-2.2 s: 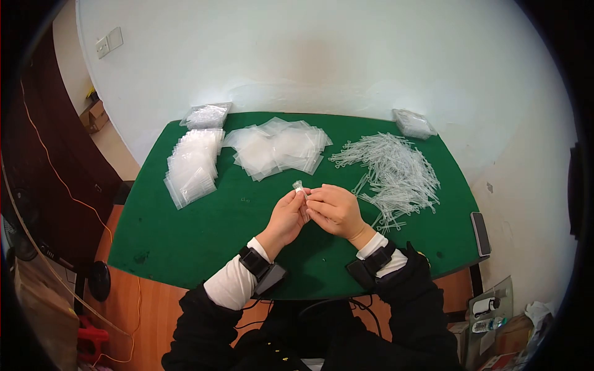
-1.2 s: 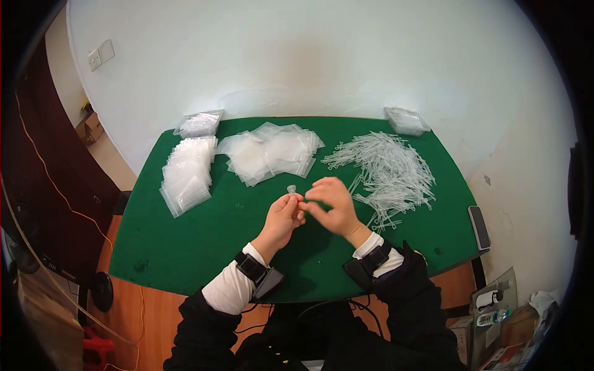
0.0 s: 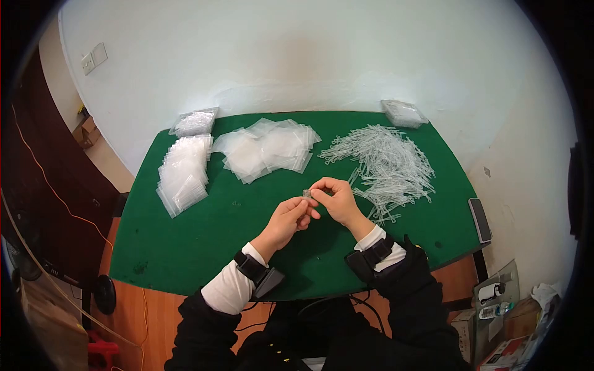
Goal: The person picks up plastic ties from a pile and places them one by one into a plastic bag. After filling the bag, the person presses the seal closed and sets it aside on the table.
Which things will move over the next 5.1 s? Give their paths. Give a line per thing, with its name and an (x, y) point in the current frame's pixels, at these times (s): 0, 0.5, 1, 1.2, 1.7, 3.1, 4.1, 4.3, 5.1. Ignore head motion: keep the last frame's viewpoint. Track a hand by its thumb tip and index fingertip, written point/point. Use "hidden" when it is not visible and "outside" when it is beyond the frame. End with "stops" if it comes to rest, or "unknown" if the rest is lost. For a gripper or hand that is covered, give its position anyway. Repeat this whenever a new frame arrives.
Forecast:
bundle of clear plastic ties: (305, 199) (287, 195) (288, 195) (290, 196) (291, 198) (286, 197) (277, 195) (271, 193) (272, 191)
clear plastic tie: hidden (351, 181) (354, 179) (347, 177) (345, 180) (289, 200) hidden hidden hidden
clear plastic tie: hidden hidden hidden hidden (329, 192) (329, 192) (329, 192) (330, 191) (316, 189)
left hand: (304, 200)/(315, 206) (290, 192)/(299, 195) (290, 192)/(300, 195) (292, 194)/(301, 198) (292, 193)/(301, 198) (281, 190)/(293, 189) (275, 187)/(284, 188) stops
right hand: (314, 191)/(312, 193) (352, 190)/(358, 187) (360, 187)/(364, 184) (350, 180)/(352, 176) (340, 176)/(343, 175) (300, 213)/(296, 208) (329, 185)/(330, 181) (343, 184)/(343, 183) (324, 191)/(326, 190)

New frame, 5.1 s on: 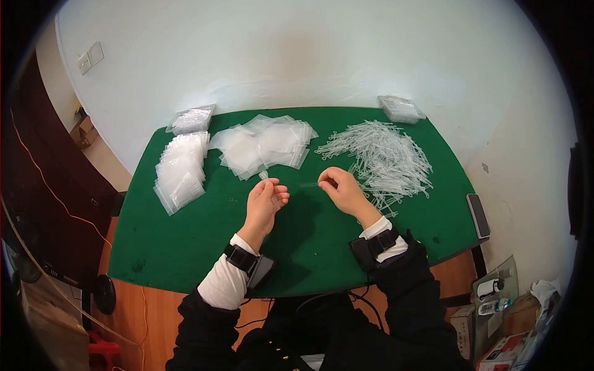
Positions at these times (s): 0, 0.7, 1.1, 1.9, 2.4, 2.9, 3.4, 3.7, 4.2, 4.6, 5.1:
bundle of clear plastic ties: (269, 187) (299, 209) (300, 208) (300, 205) (287, 196) (280, 192) (280, 192) (285, 195) (290, 197) (290, 195) (283, 193)
clear plastic tie: (313, 185) (313, 196) (309, 197) hidden hidden hidden hidden hidden hidden hidden hidden
clear plastic tie: hidden hidden hidden hidden hidden (347, 175) (347, 177) (339, 173) (304, 180) (293, 192) hidden
left hand: (270, 181)/(278, 182) (303, 203)/(313, 209) (305, 204)/(314, 209) (305, 202)/(313, 203) (292, 194)/(298, 195) (284, 190)/(288, 192) (284, 188)/(289, 191) (287, 190)/(294, 193) (290, 190)/(299, 193) (288, 188)/(299, 189) (280, 185)/(291, 183)
right hand: (322, 187)/(324, 186) (311, 203)/(313, 190) (309, 202)/(307, 184) (308, 199)/(305, 188) (344, 168)/(343, 165) (350, 182)/(353, 181) (347, 180)/(350, 179) (334, 172)/(335, 173) (315, 185)/(317, 182) (305, 197)/(306, 193) (297, 207)/(295, 199)

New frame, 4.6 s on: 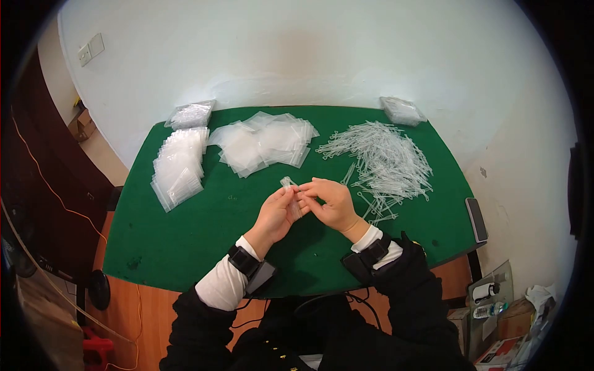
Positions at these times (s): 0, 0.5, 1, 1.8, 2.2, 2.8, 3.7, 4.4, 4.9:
bundle of clear plastic ties: (291, 195) (284, 192) (283, 192) (272, 187) (272, 187) (275, 187) (277, 186) (282, 184) (285, 183)
clear plastic tie: (348, 174) (348, 174) (348, 174) (348, 174) (345, 181) (337, 181) (317, 170) (294, 189) (290, 184)
left hand: (289, 187)/(300, 189) (281, 184)/(292, 182) (281, 183)/(294, 182) (274, 183)/(280, 183) (272, 182)/(277, 184) (276, 183)/(282, 185) (278, 183)/(285, 185) (285, 182)/(296, 182) (288, 185)/(298, 184)
right hand: (307, 197)/(307, 194) (299, 207)/(296, 199) (298, 215)/(294, 201) (311, 196)/(314, 180) (351, 181)/(348, 171) (353, 179)/(352, 179) (332, 176)/(334, 175) (304, 191)/(303, 197) (299, 195)/(298, 208)

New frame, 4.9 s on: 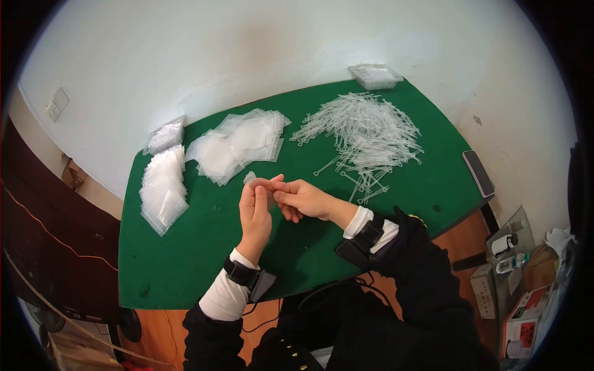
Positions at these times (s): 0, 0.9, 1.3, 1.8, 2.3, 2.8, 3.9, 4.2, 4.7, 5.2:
bundle of clear plastic ties: (256, 185) (276, 188) (279, 193) (279, 191) (280, 191) (278, 190) (273, 198) (282, 195) (234, 180) (229, 181)
clear zip bag: hidden hidden hidden hidden hidden hidden hidden hidden (261, 137) (259, 125)
left hand: (259, 187)/(269, 183) (277, 192)/(282, 189) (284, 199)/(285, 197) (284, 199)/(285, 197) (284, 198)/(286, 197) (283, 198)/(285, 197) (284, 199)/(287, 198) (286, 201)/(288, 199) (240, 177)/(246, 173) (225, 175)/(232, 171)
right hand: (274, 193)/(278, 206) (280, 191)/(281, 186) (280, 197)/(281, 194) (280, 195)/(281, 193) (281, 193)/(281, 192) (279, 194)/(280, 192) (279, 194)/(269, 188) (275, 180)/(266, 175) (265, 127)/(277, 126) (270, 114)/(269, 113)

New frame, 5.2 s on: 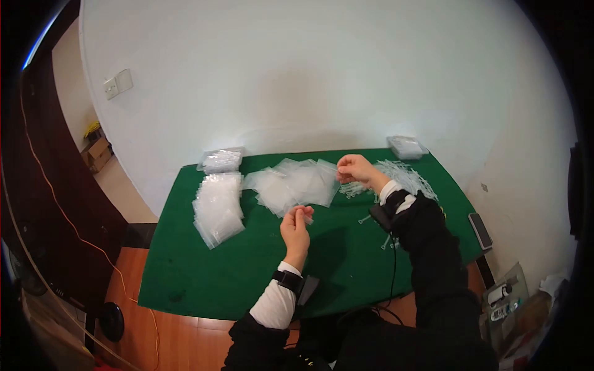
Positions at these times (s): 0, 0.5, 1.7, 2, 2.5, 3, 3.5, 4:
bundle of clear plastic ties: (302, 215) (305, 216) (305, 216) (305, 216) (301, 215) (302, 215) (303, 215) (313, 221)
clear zip bag: (330, 176) (365, 189) stops
clear zip bag: hidden (320, 181) (314, 181) (318, 181) (323, 181) (333, 223) (332, 225) (329, 224)
right hand: (338, 170)/(336, 168) (327, 219)/(324, 212) (320, 187)/(319, 185) (324, 190)/(326, 187) (319, 174)/(331, 171) (334, 238)/(331, 220) (340, 239)/(314, 227) (327, 239)/(324, 207)

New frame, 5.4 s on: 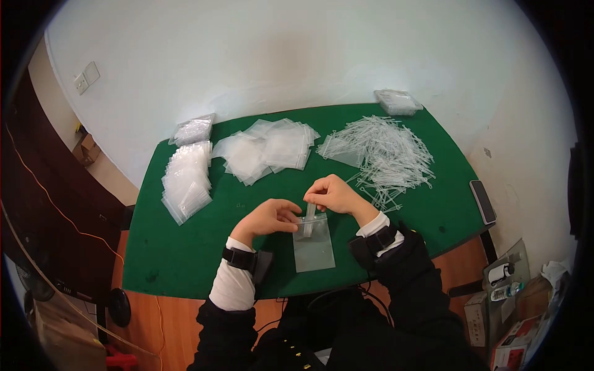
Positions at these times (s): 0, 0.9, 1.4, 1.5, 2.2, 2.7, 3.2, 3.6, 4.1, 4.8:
bundle of clear plastic ties: (309, 219) (297, 194) (300, 200) (302, 201) (302, 205) (297, 203) (302, 193) (292, 191) (299, 207) (308, 213)
clear zip bag: (313, 243) (295, 192) (297, 194) (300, 194) (301, 200) (294, 198) (299, 190) (292, 189) (296, 202) (304, 208)
left hand: (295, 222)/(298, 212) (278, 186)/(272, 178) (284, 188)/(296, 188) (285, 188)/(298, 188) (281, 186)/(293, 185) (278, 186)/(285, 183) (280, 191)/(282, 187) (284, 187)/(279, 177) (283, 188)/(285, 190) (288, 196)/(289, 199)
right hand: (308, 199)/(307, 201) (316, 173)/(309, 174) (309, 179)/(309, 189) (311, 179)/(312, 190) (309, 181)/(312, 185) (305, 190)/(310, 195) (318, 175)/(323, 177) (304, 202)/(297, 185) (302, 196)/(295, 199) (317, 181)/(320, 184)

